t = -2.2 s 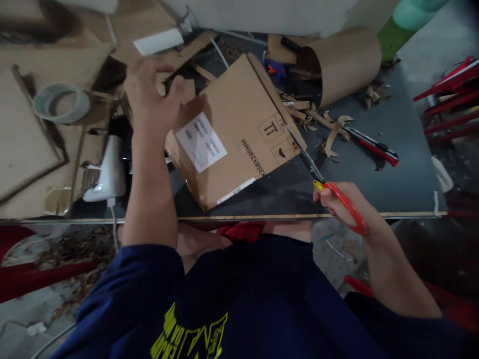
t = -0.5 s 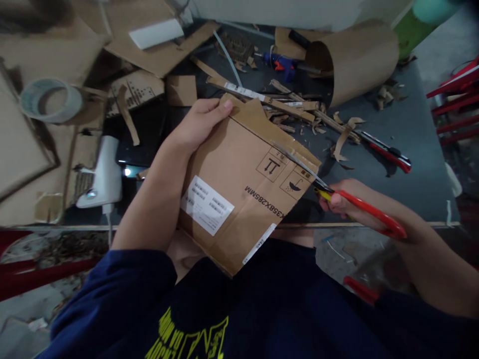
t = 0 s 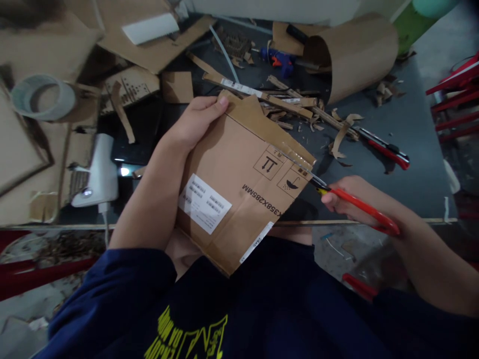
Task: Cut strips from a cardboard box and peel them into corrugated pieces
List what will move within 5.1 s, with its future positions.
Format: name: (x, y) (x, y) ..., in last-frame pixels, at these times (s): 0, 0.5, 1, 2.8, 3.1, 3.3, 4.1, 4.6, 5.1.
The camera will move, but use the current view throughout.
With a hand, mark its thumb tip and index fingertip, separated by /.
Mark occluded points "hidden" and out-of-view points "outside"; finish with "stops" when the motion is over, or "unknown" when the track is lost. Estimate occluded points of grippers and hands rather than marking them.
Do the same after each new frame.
flattened cardboard box with white label: (241, 182) (241, 187) (241, 188) (258, 121) (324, 49) (356, 97) (270, 74) (254, 88) (256, 89)
red and yellow scissors: (320, 184) (311, 184) (309, 183) (351, 166) (381, 182) (381, 182) (381, 182) (351, 169) (354, 177)
left hand: (229, 96)/(232, 112) (240, 101)/(247, 112) (244, 107)/(249, 111) (168, 44)/(181, 67) (168, 77)/(188, 79) (268, 135)/(270, 135) (257, 112)/(249, 120) (258, 124)/(247, 130) (259, 137)/(249, 138)
right hand: (318, 196)/(339, 211) (314, 191)/(325, 204) (302, 189)/(324, 207) (366, 171)/(371, 167) (352, 183)/(342, 162) (385, 147)/(370, 137) (358, 166)/(359, 163) (352, 190)/(361, 173) (350, 197)/(345, 194)

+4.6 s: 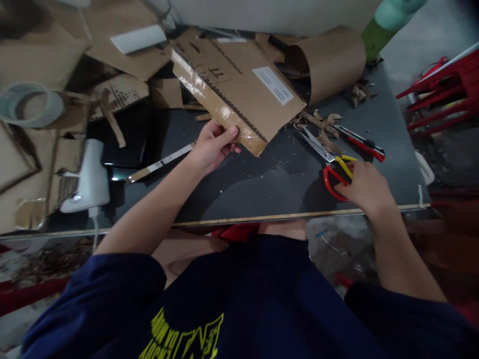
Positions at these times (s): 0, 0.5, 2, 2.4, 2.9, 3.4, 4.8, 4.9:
flattened cardboard box with white label: (239, 92) (240, 92) (254, 104) (254, 104) (252, 102) (255, 106) (273, 94) (273, 94)
red and yellow scissors: (332, 163) (330, 166) (294, 179) (296, 181) (297, 180) (289, 174) (306, 159) (308, 159)
left hand: (244, 124)/(235, 130) (244, 135)/(237, 137) (253, 137)/(243, 143) (253, 137)/(242, 145) (255, 145)/(248, 149) (250, 134)/(243, 144) (228, 123)/(226, 125) (228, 120)/(229, 120)
right hand: (337, 183)/(344, 167) (331, 187)/(329, 186) (315, 205)/(295, 203) (295, 200)/(300, 207) (290, 197)/(305, 206) (292, 188)/(295, 200) (310, 173)/(306, 184) (315, 176)/(305, 183)

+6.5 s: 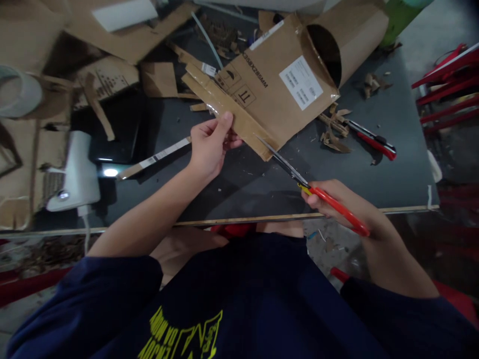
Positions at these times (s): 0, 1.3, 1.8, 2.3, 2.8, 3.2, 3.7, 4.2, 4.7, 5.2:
red and yellow scissors: (302, 182) (297, 185) (299, 188) (300, 189) (301, 191) (298, 190) (296, 191) (299, 194) (293, 192) (296, 195)
taped cardboard strip: (229, 112) (208, 106) (213, 108) (215, 112) (218, 117) (219, 115) (215, 112) (223, 124) (217, 119) (224, 124)
left hand: (235, 106)/(234, 126) (250, 154)/(251, 126) (259, 155)/(252, 128) (261, 157)/(250, 130) (256, 169)/(253, 138) (252, 169)/(261, 138) (235, 156)/(250, 115) (241, 160)/(247, 133) stops
right hand: (305, 199)/(315, 207) (309, 208)/(307, 209) (291, 206)/(314, 210) (287, 205)/(315, 210) (298, 210)/(303, 209) (286, 202)/(313, 212) (283, 203)/(311, 213) (301, 214)/(296, 214) (289, 210)/(302, 219) (283, 202)/(309, 217)

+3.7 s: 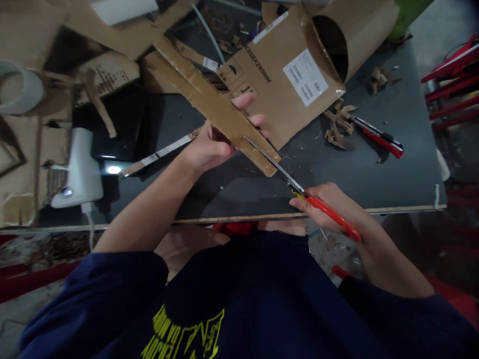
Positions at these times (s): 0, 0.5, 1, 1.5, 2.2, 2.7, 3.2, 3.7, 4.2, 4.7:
taped cardboard strip: (217, 108) (225, 121) (220, 115) (227, 120) (236, 131) (238, 129) (244, 132) (251, 143) stops
left hand: (238, 153)/(253, 111) (244, 158)/(250, 130) (242, 154)/(250, 128) (244, 157)/(249, 131) (256, 168)/(259, 144) (255, 161)/(265, 137) (239, 142)/(252, 120) (251, 161)/(262, 134) (250, 157)/(261, 133) (252, 164)/(266, 137)
right hand: (286, 202)/(314, 212) (305, 214)/(299, 213) (293, 209)/(305, 218) (285, 201)/(312, 216) (286, 210)/(311, 217) (288, 195)/(314, 211) (291, 209)/(317, 213) (298, 208)/(308, 217) (283, 204)/(316, 213) (292, 208)/(298, 213)

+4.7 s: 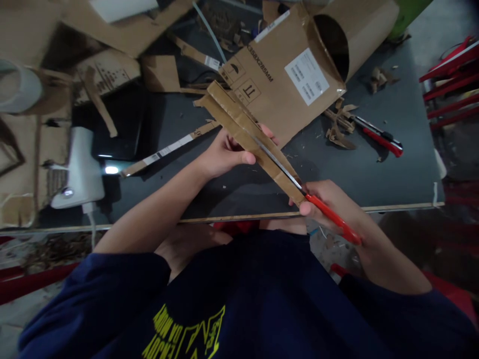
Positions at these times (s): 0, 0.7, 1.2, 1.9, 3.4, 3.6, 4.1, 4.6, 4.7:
red and yellow scissors: (303, 190) (297, 191) (303, 194) (303, 188) (297, 157) (310, 164) (318, 152) stops
taped cardboard strip: (252, 140) (244, 137) (251, 143) (251, 143) (241, 112) (238, 118) (247, 141) (255, 156) (254, 158)
left hand: (257, 163)/(268, 136) (237, 142)/(251, 119) (251, 151)/(252, 123) (251, 149)/(249, 122) (238, 109)/(231, 116) (225, 97)/(222, 111) (253, 114)/(239, 140) (259, 120)/(246, 143) (258, 119)/(244, 143)
right hand: (296, 206)/(300, 211) (295, 210)/(303, 213) (298, 211)/(310, 215) (291, 202)/(314, 208) (282, 175)/(312, 178) (306, 177)/(322, 176) (252, 114)/(260, 141) (255, 102)/(255, 138) (257, 100)/(257, 140)

